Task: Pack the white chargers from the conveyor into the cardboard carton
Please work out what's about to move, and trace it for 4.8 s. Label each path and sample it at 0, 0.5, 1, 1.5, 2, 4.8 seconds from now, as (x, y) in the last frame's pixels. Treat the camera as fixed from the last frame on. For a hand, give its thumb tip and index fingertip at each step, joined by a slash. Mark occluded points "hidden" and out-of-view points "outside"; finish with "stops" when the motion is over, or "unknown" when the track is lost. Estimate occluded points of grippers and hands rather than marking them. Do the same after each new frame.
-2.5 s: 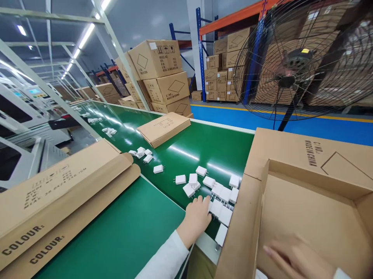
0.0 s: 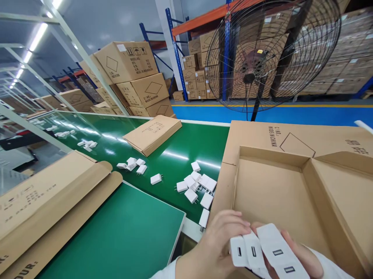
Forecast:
bunch of white chargers: (265, 253) (338, 266) (320, 274) hidden hidden hidden
pair of white chargers: hidden hidden hidden (197, 207) (199, 201) (250, 218)
pair of white chargers: hidden hidden hidden (208, 184) (211, 180) (288, 230)
left hand: (249, 264)/(254, 236) (322, 264)/(312, 240) (259, 217)/(265, 218) (199, 210)/(198, 201) (201, 201)/(200, 191) (255, 211)/(251, 214)
right hand: (282, 226)/(252, 243) (342, 274)/(328, 256) (335, 255)/(330, 267) (213, 188)/(211, 186) (209, 183)/(208, 179) (281, 235)/(280, 220)

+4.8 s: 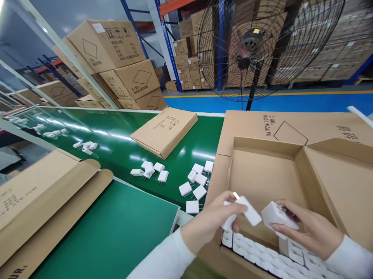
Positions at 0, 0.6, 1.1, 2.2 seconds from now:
pair of white chargers: (242, 211) (267, 237) (253, 232) hidden
pair of white chargers: (279, 218) (285, 245) (276, 240) hidden
left hand: (247, 203)/(244, 206) (276, 257)/(262, 225) (252, 216)/(250, 215) (182, 173)/(186, 170)
right hand: (272, 224)/(271, 208) (279, 245)/(273, 244) (285, 239)/(268, 234) (206, 169)/(209, 161)

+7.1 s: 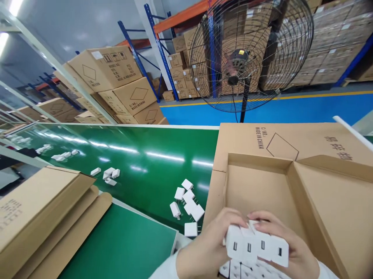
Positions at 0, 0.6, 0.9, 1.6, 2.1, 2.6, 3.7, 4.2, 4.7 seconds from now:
bunch of white chargers: (256, 246) (284, 244) (293, 240) (288, 250) hidden hidden hidden hidden hidden
bunch of white chargers: hidden hidden hidden hidden (176, 189) (197, 185) (216, 231) (217, 237) (255, 226)
left hand: (239, 242)/(246, 224) (278, 255)/(280, 224) (291, 258)/(280, 219) (200, 189)/(205, 186) (175, 194)/(176, 188) (194, 191)/(195, 185) (219, 242)/(212, 220) (215, 241)/(212, 223) (244, 250)/(240, 212)
right hand: (258, 252)/(254, 228) (291, 253)/(277, 228) (324, 265)/(294, 235) (269, 211)/(270, 222) (196, 185)/(195, 182) (201, 170)/(202, 166) (221, 240)/(216, 219) (220, 242)/(215, 222) (270, 229)/(256, 216)

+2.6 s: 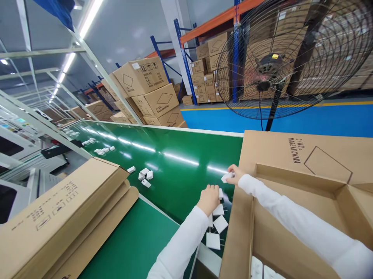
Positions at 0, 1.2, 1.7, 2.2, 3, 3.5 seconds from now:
bunch of white chargers: (220, 194) (254, 251) (256, 259) (300, 256) (288, 269) hidden
bunch of white chargers: hidden hidden hidden hidden (216, 227) (213, 237)
left hand: (217, 200)/(217, 193) (256, 265)/(247, 237) (252, 262)/(249, 241) outside/(278, 235) (217, 229)/(218, 222) (213, 244)/(213, 236)
right hand: (224, 179)/(225, 174) (259, 263)/(251, 237) (258, 265)/(250, 241) (318, 265)/(297, 244) (260, 228)/(254, 226) (207, 209)/(208, 202)

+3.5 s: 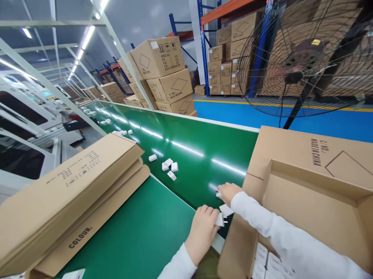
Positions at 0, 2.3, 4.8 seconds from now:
left hand: (219, 225)/(220, 218) (250, 235)/(253, 239) (255, 220)/(268, 229)
right hand: (215, 194)/(217, 189) (239, 193)/(231, 192) (311, 261)/(289, 253)

